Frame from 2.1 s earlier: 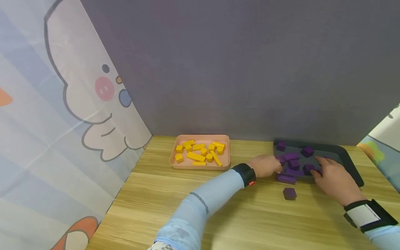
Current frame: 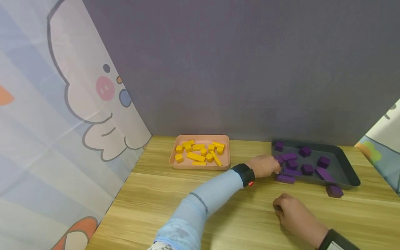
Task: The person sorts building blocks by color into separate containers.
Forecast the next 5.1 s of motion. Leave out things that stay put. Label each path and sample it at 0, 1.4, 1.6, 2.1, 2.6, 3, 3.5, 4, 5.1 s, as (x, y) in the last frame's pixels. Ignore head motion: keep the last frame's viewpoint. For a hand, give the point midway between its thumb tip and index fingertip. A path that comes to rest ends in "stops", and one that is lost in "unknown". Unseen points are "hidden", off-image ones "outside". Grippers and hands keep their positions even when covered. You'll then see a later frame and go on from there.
purple hexagonal block: (278, 207) (293, 142) (292, 143) (291, 143) (289, 145) stops
right hand: (278, 216) (296, 144) (297, 146) (295, 148) (297, 148) (296, 152) (280, 190) (277, 197) (284, 198)

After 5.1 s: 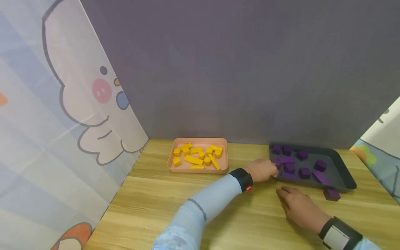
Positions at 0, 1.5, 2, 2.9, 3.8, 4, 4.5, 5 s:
long purple bar block: hidden (305, 154) (303, 154) hidden hidden (307, 165) stops
right hand: (283, 202) (305, 160) (308, 161) (310, 164) (312, 160) (313, 171) (324, 205) (321, 208)

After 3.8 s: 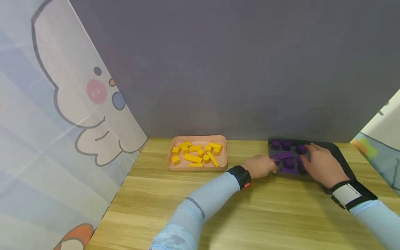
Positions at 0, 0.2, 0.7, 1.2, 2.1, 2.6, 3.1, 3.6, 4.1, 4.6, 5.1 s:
dark purple angular block: (330, 189) (330, 189) (330, 189) (330, 189) (330, 189) (331, 190) (320, 187) (309, 184) (313, 160) (326, 145) (321, 147)
right hand: (310, 155) (311, 167) (321, 199) (319, 203) (324, 195) (323, 199) (318, 205) (312, 192) (314, 161) (327, 146) (324, 148)

